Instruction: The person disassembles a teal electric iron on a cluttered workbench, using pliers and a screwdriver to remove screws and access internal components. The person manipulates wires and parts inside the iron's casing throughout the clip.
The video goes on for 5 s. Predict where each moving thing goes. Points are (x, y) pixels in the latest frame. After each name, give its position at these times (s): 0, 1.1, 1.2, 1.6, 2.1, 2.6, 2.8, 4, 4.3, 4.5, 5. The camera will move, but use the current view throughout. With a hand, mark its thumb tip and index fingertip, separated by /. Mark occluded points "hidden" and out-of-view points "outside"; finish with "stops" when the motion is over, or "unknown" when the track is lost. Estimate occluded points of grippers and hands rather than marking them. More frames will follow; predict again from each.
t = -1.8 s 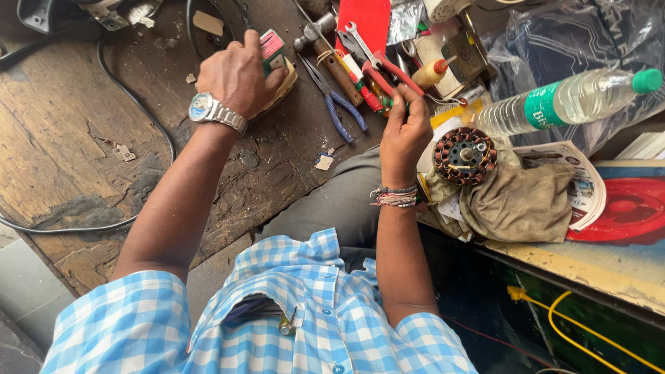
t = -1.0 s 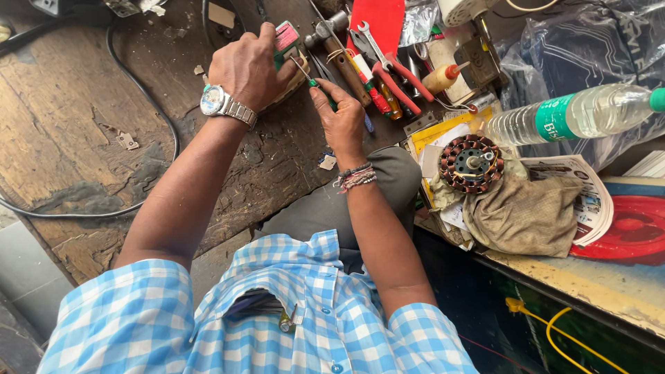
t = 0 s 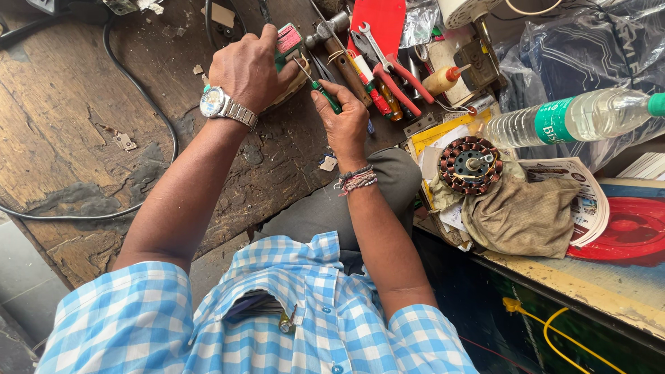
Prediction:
right hand: (315, 94)/(321, 83) (316, 88)/(321, 76) (321, 86)/(320, 72) (304, 84)/(309, 68) (323, 71)/(330, 64) (325, 77)/(321, 67) (320, 81)/(327, 65) (318, 85)/(331, 66) (307, 88)/(333, 56) (317, 74)/(326, 50) (311, 88)/(316, 78)

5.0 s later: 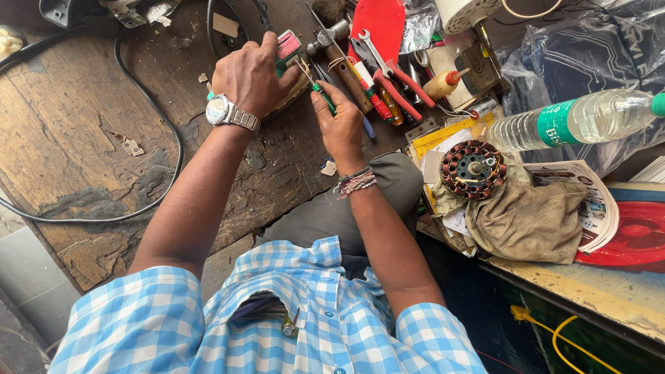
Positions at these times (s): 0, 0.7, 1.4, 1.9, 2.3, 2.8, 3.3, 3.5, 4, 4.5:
small green-handled screwdriver: (317, 88) (314, 87) (315, 84) (311, 83) (319, 89) (307, 76) (305, 74) (317, 90) stops
left hand: (298, 66)/(267, 47) (299, 65)/(268, 49) (300, 67)/(268, 49) (301, 70)/(271, 50) (300, 69)/(269, 49) (299, 71)/(270, 52) (300, 70)/(271, 52) (302, 70)/(271, 50) (300, 72)/(269, 51) (303, 82)/(270, 37)
right hand: (313, 95)/(318, 84) (318, 87)/(321, 74) (321, 80)/(319, 70) (311, 81)/(319, 67) (311, 81)/(321, 67) (313, 91)/(309, 69) (313, 91)/(309, 72) (306, 84)/(320, 64) (300, 93)/(316, 66) (315, 94)/(318, 68)

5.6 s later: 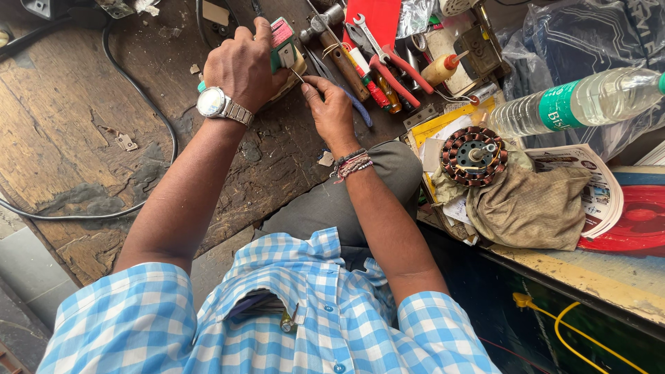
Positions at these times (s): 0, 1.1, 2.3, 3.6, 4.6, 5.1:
teal electric iron: (274, 60) (269, 57) (271, 58) (272, 62) (251, 76) (263, 69)
small green-handled screwdriver: (306, 84) (303, 71) (311, 78) (329, 65) stops
left hand: (293, 70)/(257, 18) (289, 56)/(260, 33) (289, 61)/(258, 31) (282, 47)/(278, 46) (309, 116)/(314, 105) (255, 61)/(255, 13)
right hand: (304, 86)/(304, 80) (310, 76)/(301, 71) (298, 82)/(309, 60) (331, 66)/(331, 63) (329, 70)/(332, 65) (327, 78)/(331, 65)

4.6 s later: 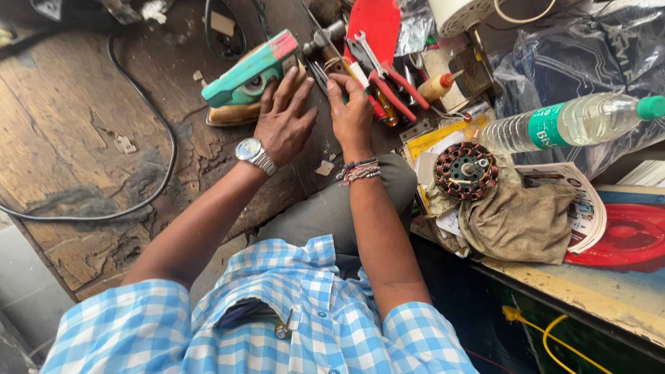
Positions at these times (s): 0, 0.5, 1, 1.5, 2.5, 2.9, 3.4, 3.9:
teal electric iron: (255, 82) (266, 77) (253, 67) stops
small green-handled screwdriver: (330, 81) (331, 78) (311, 83) (308, 82) stops
iron's small whitish cover plate: (290, 64) (285, 68) (276, 47) (277, 46) stops
left hand: (308, 123)/(314, 113) (258, 68)/(261, 23) (240, 56)/(250, 16) (241, 55)/(248, 15) (240, 52)/(244, 23) stops
right hand: (329, 80)/(333, 76) (328, 88)/(331, 76) (308, 88)/(313, 77) (306, 82)/(308, 78) (320, 77)/(311, 82) (319, 77)/(311, 83) (314, 77)/(308, 83) (312, 78)/(307, 82)

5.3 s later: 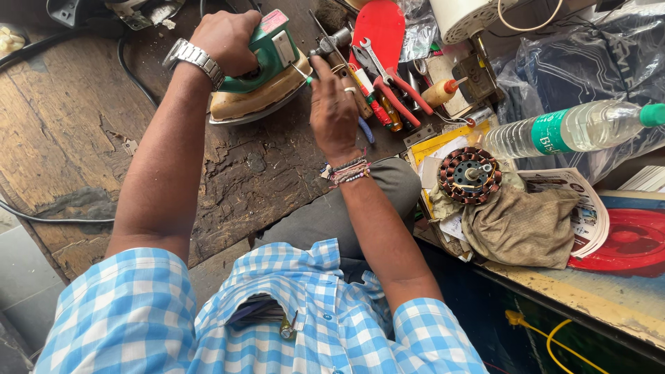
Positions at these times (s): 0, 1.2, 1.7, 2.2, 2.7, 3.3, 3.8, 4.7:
teal electric iron: (261, 72) (261, 74) (260, 73) (261, 73) (262, 74) (277, 82) stops
small green-handled screwdriver: (310, 80) (310, 85) (313, 80) (312, 83) (312, 84) (321, 105) (307, 98) (315, 98)
iron's small whitish cover plate: (284, 49) (283, 50) (282, 50) (285, 51) (286, 50) (296, 74) (298, 79) (303, 84)
left hand: (249, 60)/(254, 22) (249, 60)/(254, 24) (247, 61)/(253, 24) (248, 62)/(257, 26) (249, 62)/(257, 24) (270, 77)/(271, 37) (271, 78)/(276, 38) (280, 80)/(275, 42)
right hand: (307, 75)/(317, 46) (313, 86)/(321, 63) (306, 81)/(327, 63) (308, 90)/(318, 69) (302, 95)/(313, 70) (328, 112)/(327, 99) (289, 89)/(306, 74) (292, 100)/(314, 78)

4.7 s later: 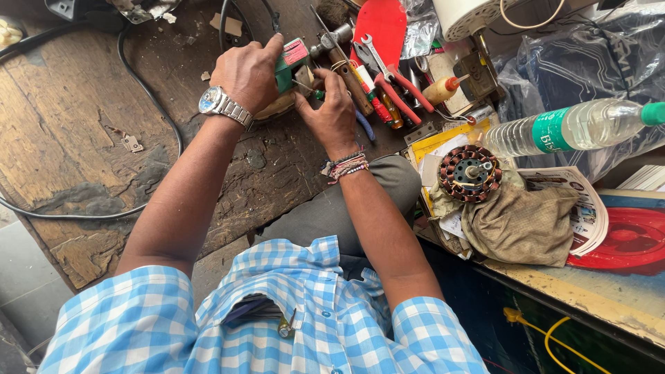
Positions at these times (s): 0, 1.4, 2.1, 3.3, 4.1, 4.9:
teal electric iron: (279, 78) (280, 83) (285, 79) (263, 89) (276, 81) (278, 82)
iron's small whitish cover plate: (304, 79) (313, 92) (312, 92) (306, 100) (310, 93) (318, 86)
left hand: (281, 75)/(276, 36) (272, 74)/(279, 44) (278, 78)/(284, 38) (316, 132)/(313, 121) (277, 83)/(270, 48) (276, 82)/(272, 49)
right hand: (294, 95)/(315, 73) (312, 98)/(316, 91) (308, 100)/(315, 78) (315, 92)/(318, 87) (309, 96)/(319, 91) (306, 93)/(317, 89)

